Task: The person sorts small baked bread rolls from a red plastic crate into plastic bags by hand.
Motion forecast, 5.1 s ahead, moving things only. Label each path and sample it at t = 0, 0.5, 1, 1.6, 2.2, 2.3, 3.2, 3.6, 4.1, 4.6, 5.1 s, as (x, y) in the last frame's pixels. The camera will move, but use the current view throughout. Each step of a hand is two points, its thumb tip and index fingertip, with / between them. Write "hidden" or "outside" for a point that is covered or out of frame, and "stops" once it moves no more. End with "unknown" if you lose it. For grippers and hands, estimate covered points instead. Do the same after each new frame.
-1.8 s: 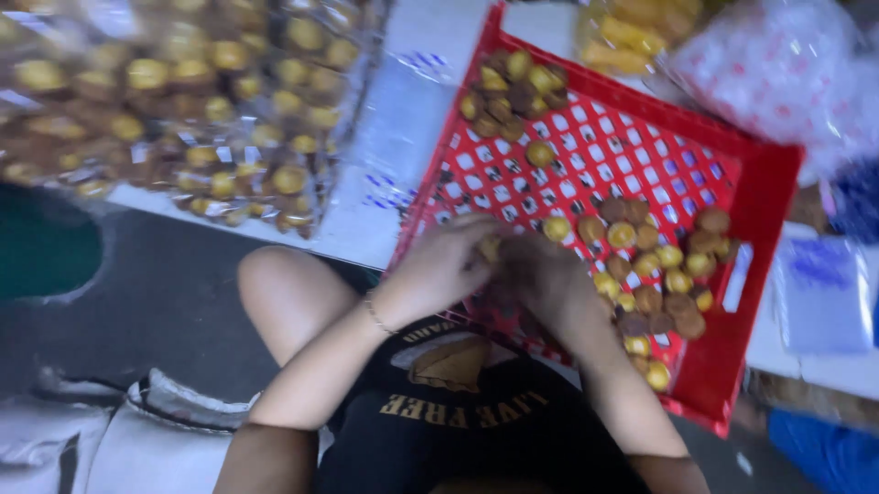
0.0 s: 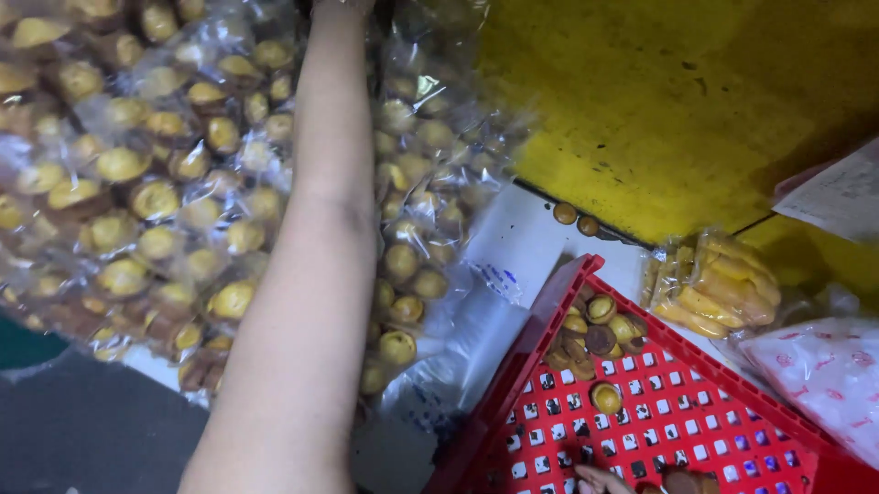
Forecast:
clear plastic bag: hidden hidden hidden (472, 369) outside outside outside outside outside outside (549, 467)
handful of small bread rolls: (616, 489) (616, 489) (616, 489) (616, 489) (616, 489) (616, 489) (607, 477) (638, 413) (685, 457) (543, 477) (550, 491)

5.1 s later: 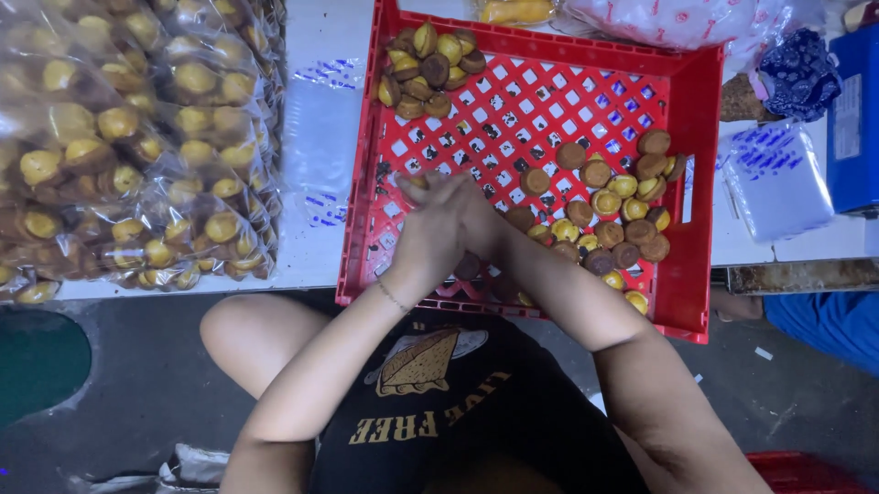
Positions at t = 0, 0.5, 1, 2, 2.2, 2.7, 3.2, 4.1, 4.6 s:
clear plastic bag: (423, 192) (435, 211) (440, 210) (430, 198) (414, 183) hidden hidden hidden hidden
clear plastic bag: hidden hidden hidden hidden hidden hidden hidden (410, 150) (450, 237)
left hand: (454, 221)/(467, 181) (411, 226)/(431, 186) (420, 211)/(448, 167) (402, 169)/(422, 174) (409, 172)/(411, 147) outside outside (438, 210)/(435, 201) (408, 225)/(428, 215)
right hand: (423, 233)/(420, 223) (486, 205)/(495, 184) (456, 209)/(445, 191) (451, 200)/(444, 174) (437, 182)/(438, 177) (546, 139)/(540, 140) unknown

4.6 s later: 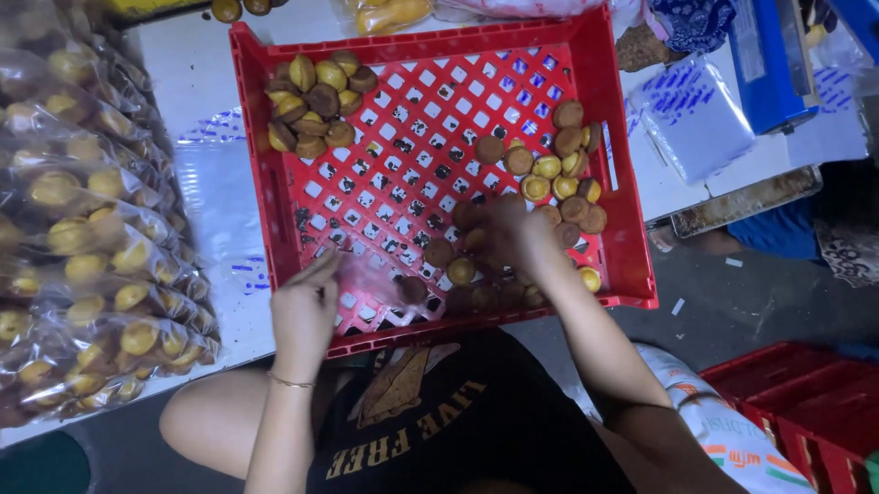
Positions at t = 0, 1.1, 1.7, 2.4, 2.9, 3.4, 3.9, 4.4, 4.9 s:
clear plastic bag: (378, 281) (368, 284) (346, 272) (392, 233) (400, 230) (387, 229) (343, 237) (318, 235) outside
handful of small bread rolls: hidden (544, 136) (356, 229) (388, 234) hidden hidden hidden hidden hidden
left hand: (331, 282)/(349, 266) (310, 285)/(332, 257) (354, 243)/(360, 221) (360, 255)/(380, 212) (376, 249)/(394, 201) (358, 245)/(375, 196) (338, 257)/(356, 204) (315, 236)/(306, 201) outside
right hand: (489, 232)/(481, 223) (552, 154)/(541, 121) (356, 266)/(342, 209) (482, 165)/(501, 156) (440, 199)/(433, 189) (459, 193)/(458, 186) (361, 235)/(350, 229) (334, 230)/(335, 223) (479, 178)/(478, 166)

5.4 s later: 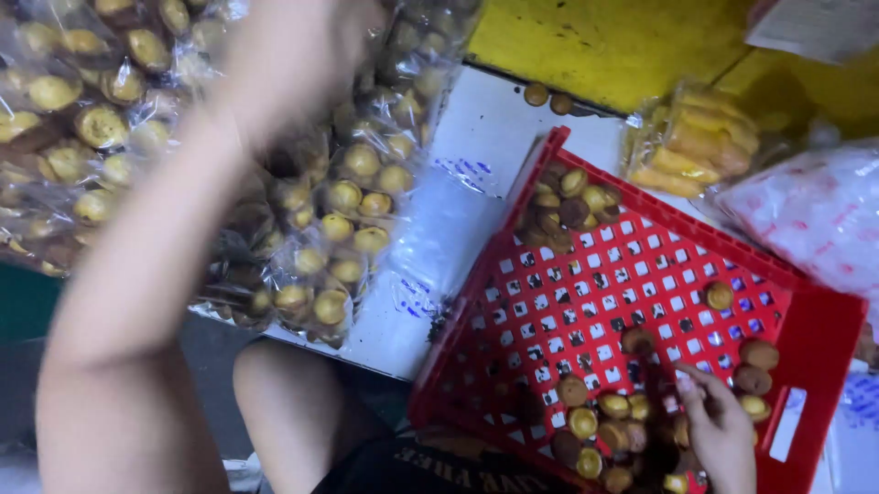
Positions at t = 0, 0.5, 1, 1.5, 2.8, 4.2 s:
clear plastic bag: hidden (443, 234) (581, 428) (533, 394) (574, 444) (615, 395)
handful of small bread rolls: hidden hidden hidden (756, 402) (664, 357) (609, 395)
right hand: (683, 377)/(677, 363) (580, 399)/(586, 362) (612, 410)/(610, 405) (743, 421)/(752, 403) (644, 364)/(663, 349) (723, 314)/(725, 306)

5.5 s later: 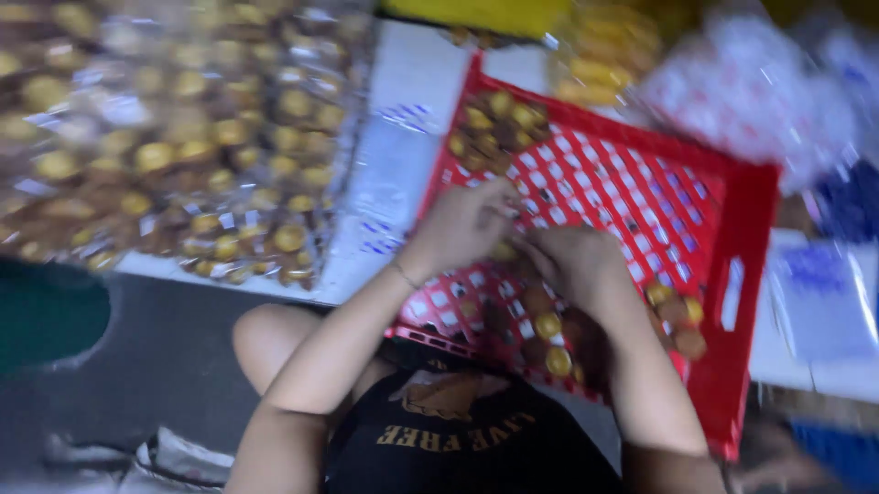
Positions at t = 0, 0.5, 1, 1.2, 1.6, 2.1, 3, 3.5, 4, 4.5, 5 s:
clear plastic bag: (508, 250) outside hidden hidden hidden hidden hidden hidden hidden hidden hidden
clear plastic bag: hidden hidden hidden hidden (428, 164) (576, 314) (494, 273) (487, 275) (485, 277) (489, 276) (480, 283)
handful of small bread rolls: hidden hidden hidden hidden hidden hidden (682, 320) (667, 327) (587, 305) (541, 291) (520, 296)
left hand: (508, 233)/(522, 209) outside outside (405, 179)/(409, 175) (444, 201)/(442, 202) (540, 365)/(536, 376) (442, 258)/(466, 260) (442, 261)/(465, 264) (439, 260)/(463, 263) (439, 257)/(462, 260) (440, 274)/(474, 247)
right hand: (531, 250)/(526, 236) (595, 243)/(594, 230) (558, 265)/(552, 257) (551, 261)/(543, 257) (498, 269)/(507, 234) (597, 277)/(591, 274) (669, 328)/(682, 322) (647, 346)/(670, 324) (577, 324)/(589, 300) (533, 310)/(535, 285) (517, 317)/(525, 288)

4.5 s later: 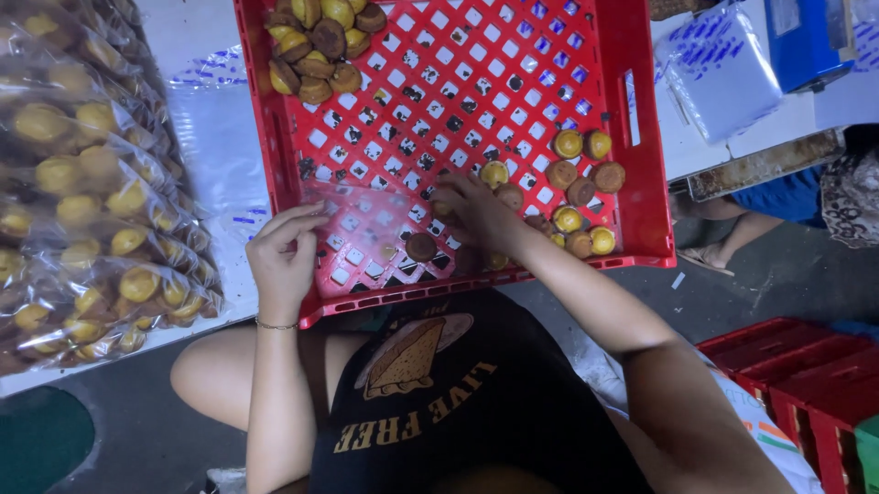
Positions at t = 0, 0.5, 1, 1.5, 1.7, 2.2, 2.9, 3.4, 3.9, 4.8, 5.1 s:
clear plastic bag: (368, 222) (347, 243) (381, 230) (393, 231) (404, 227) (390, 230) (346, 214) hidden hidden hidden hidden
clear plastic bag: hidden hidden hidden hidden hidden hidden hidden hidden hidden (427, 239) (410, 234)
handful of small bread rolls: (445, 203) (413, 225) (403, 226) (391, 228) (386, 225) hidden hidden hidden hidden hidden hidden
left hand: (304, 231)/(329, 222) (297, 256)/(320, 207) (385, 246)/(395, 216) (379, 266)/(398, 206) (379, 255)/(396, 198) (368, 257)/(388, 193) (353, 227)/(345, 203) unknown
right hand: (447, 225)/(435, 200) (422, 247)/(412, 216) (373, 247)/(350, 222) (476, 205)/(463, 182) (433, 212)/(423, 195) (459, 240)/(463, 224) (376, 197)/(366, 195) (478, 161)/(479, 150) (507, 158)/(504, 145) (430, 202)/(428, 197) (494, 208)/(483, 190)

